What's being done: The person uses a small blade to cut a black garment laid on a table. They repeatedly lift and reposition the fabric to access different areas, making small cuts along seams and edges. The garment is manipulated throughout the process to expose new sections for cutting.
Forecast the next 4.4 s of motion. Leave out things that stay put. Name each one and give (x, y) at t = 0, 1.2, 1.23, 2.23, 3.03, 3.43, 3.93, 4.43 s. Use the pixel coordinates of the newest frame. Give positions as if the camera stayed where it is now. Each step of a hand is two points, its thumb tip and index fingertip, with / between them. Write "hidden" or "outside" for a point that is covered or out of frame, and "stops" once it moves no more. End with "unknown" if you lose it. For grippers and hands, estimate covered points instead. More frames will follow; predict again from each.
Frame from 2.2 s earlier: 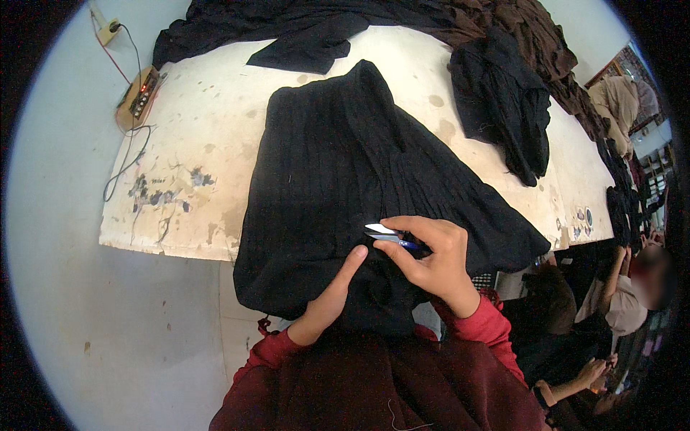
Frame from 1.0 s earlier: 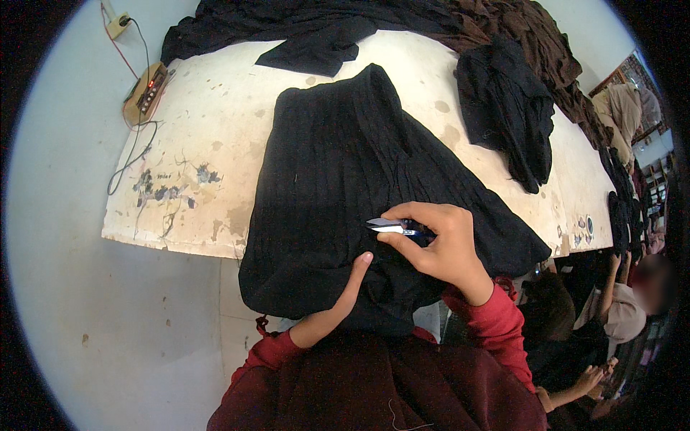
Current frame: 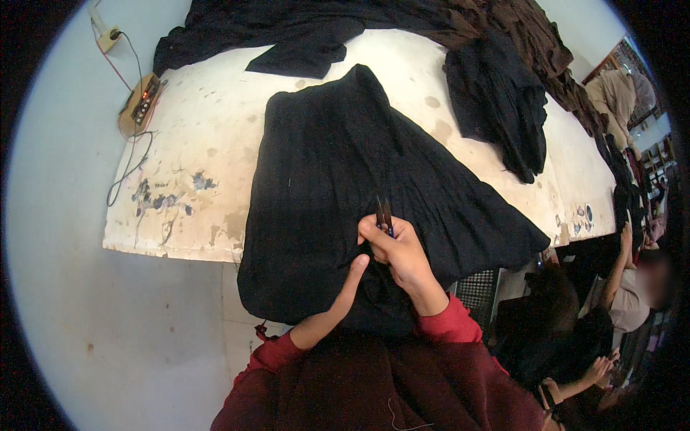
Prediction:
blue-handled thread snips: (385, 221) (388, 249) (387, 249) (383, 252) (392, 243) (389, 255) (392, 256) (377, 293)
left hand: (358, 260)/(348, 236) (347, 258)/(367, 247) (347, 258)/(366, 247) (357, 263)/(343, 242) (354, 266)/(341, 247) (361, 266)/(345, 248) (357, 267)/(340, 242) (374, 316)/(380, 289)
right hand: (360, 222)/(356, 235) (367, 255)/(374, 237) (367, 254)/(374, 236) (364, 256)/(370, 241) (365, 251)/(367, 228) (368, 259)/(378, 243) (373, 255)/(383, 241) (353, 293)/(342, 274)

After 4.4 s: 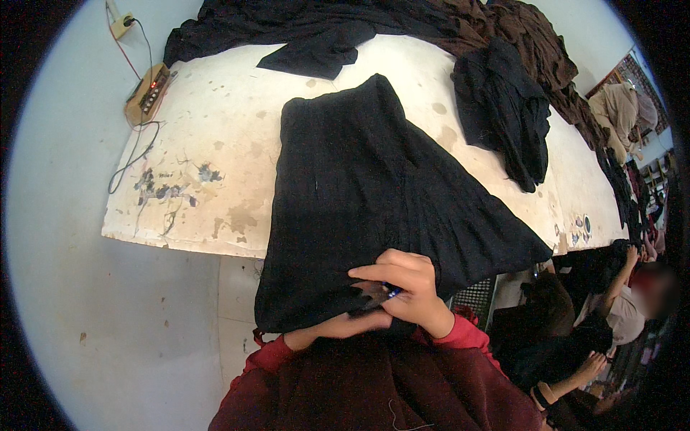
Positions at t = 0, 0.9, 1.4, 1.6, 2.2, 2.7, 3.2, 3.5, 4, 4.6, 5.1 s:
blue-handled thread snips: (381, 292) (396, 260) (407, 254) (402, 268) (405, 256) (401, 260) (400, 261) (393, 265) (403, 254) (393, 264) (388, 279)
left hand: (376, 316)/(382, 288) (345, 268)/(360, 250) (348, 268)/(355, 254) (353, 274)/(341, 258) (352, 272)/(356, 255) (353, 274)/(357, 258) (355, 275)/(359, 257) (356, 277)/(358, 251) (358, 279)/(356, 252) (358, 278)/(356, 260) (366, 283)/(349, 260)
right hand: (357, 291)/(347, 271) (374, 265)/(381, 248) (381, 263)/(390, 247) (365, 269)/(373, 256) (379, 268)/(383, 234) (382, 266)/(386, 248) (380, 268)/(386, 248) (376, 273)/(380, 253) (378, 265)/(385, 245) (373, 273)/(379, 254) (372, 275)/(367, 249)

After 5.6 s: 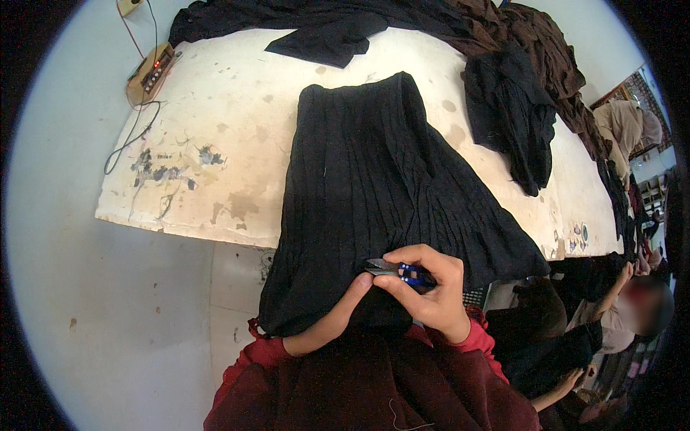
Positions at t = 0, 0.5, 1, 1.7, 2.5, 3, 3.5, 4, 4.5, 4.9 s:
blue-handled thread snips: (398, 272) (394, 269) (394, 268) (395, 245) (401, 261) (397, 263) (398, 255) (390, 250) (396, 256) (398, 256)
left hand: (359, 275)/(355, 254) (365, 277)/(361, 263) (369, 280)/(361, 261) (373, 279)/(364, 251) (354, 271)/(355, 252) (367, 282)/(352, 255) (358, 275)/(352, 252) (369, 283)/(364, 254) (355, 267)/(335, 248) (355, 267)/(336, 248)
right hand: (376, 277)/(386, 257) (372, 269)/(380, 257) (371, 272)/(379, 257) (365, 248)/(363, 250) (377, 266)/(387, 247) (378, 268)/(384, 250) (380, 264)/(387, 244) (361, 250)/(365, 253) (373, 266)/(381, 236) (374, 261)/(381, 242)

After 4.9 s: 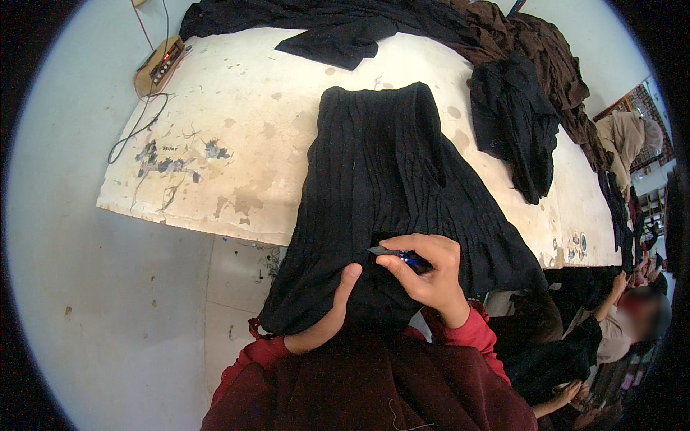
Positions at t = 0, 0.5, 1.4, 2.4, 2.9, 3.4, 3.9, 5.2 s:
black pleated garment: (387, 206) (387, 206) (388, 206) (386, 208) (387, 207) (398, 208) (401, 199) (405, 206)
blue-handled thread snips: (400, 256) (392, 258) (391, 258) (400, 256) (414, 253) (378, 306) (405, 250) (413, 250)
left hand: (357, 265)/(338, 247) (360, 270)/(341, 249) (357, 264)/(352, 240) (360, 275)/(353, 252) (371, 281)/(366, 257) (349, 286)/(368, 284) (357, 279)/(371, 261) (353, 276)/(366, 260)
right hand: (377, 260)/(385, 242) (372, 264)/(382, 247) (362, 269)/(375, 245) (377, 265)/(383, 240) (379, 278)/(387, 242) (367, 301)/(353, 289) (385, 242)/(385, 231) (397, 260)/(402, 243)

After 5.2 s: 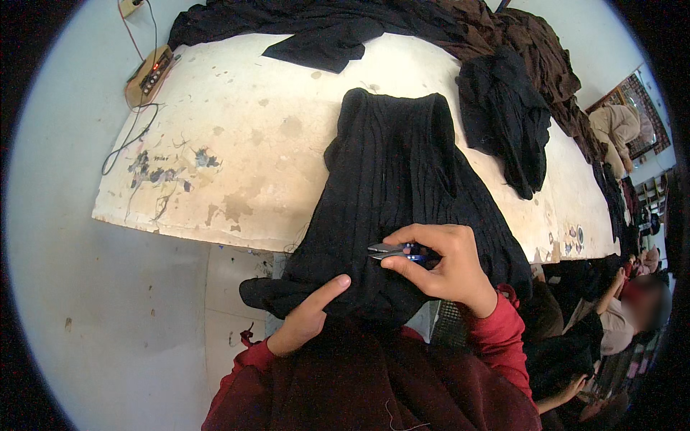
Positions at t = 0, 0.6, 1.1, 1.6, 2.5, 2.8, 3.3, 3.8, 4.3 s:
blue-handled thread snips: (402, 251) (400, 238) (404, 231) (397, 254) (405, 263) (410, 256) (404, 249) (401, 267) (412, 264)
left hand: (344, 280)/(357, 263) (340, 277)/(356, 271) (342, 276)/(354, 265) (348, 276)/(357, 253) (353, 272)/(366, 259) (360, 273)/(365, 255) (370, 275)/(363, 258) (366, 275)/(362, 263) (372, 277)/(361, 259)
right hand: (386, 262)/(391, 244) (392, 256)/(391, 236) (391, 252)/(390, 233) (385, 262)/(390, 244) (382, 270)/(392, 246) (389, 260)/(398, 246) (377, 245)/(379, 234) (382, 272)/(392, 254) (391, 267)/(400, 251)

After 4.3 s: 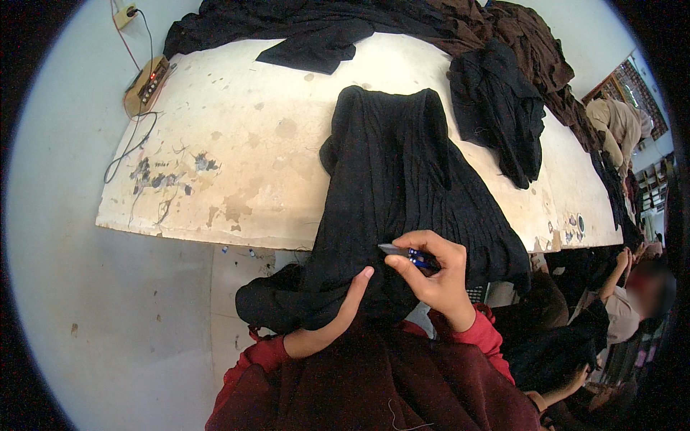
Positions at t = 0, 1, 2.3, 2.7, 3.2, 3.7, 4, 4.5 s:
black pleated garment: (392, 204) (391, 206) (389, 208) (372, 206) (322, 168) (340, 222) (346, 214) (369, 176)
blue-handled thread snips: (408, 255) (385, 260) (444, 159) (413, 209) (494, 72) (432, 184) (432, 177) (479, 202)
left hand: (370, 271)/(359, 254) (365, 272)/(361, 257) (362, 274)/(352, 254) (380, 290)/(371, 257) (256, 185)/(235, 157) (290, 311)/(281, 274) (249, 233)/(232, 198) (290, 145)/(274, 133)
right hand: (387, 258)/(395, 243) (367, 265)/(379, 250) (412, 152)/(417, 132) (374, 216)/(385, 181) (436, 59)/(465, 29) (411, 186)/(409, 166) (410, 184)/(409, 164) (461, 172)/(469, 162)

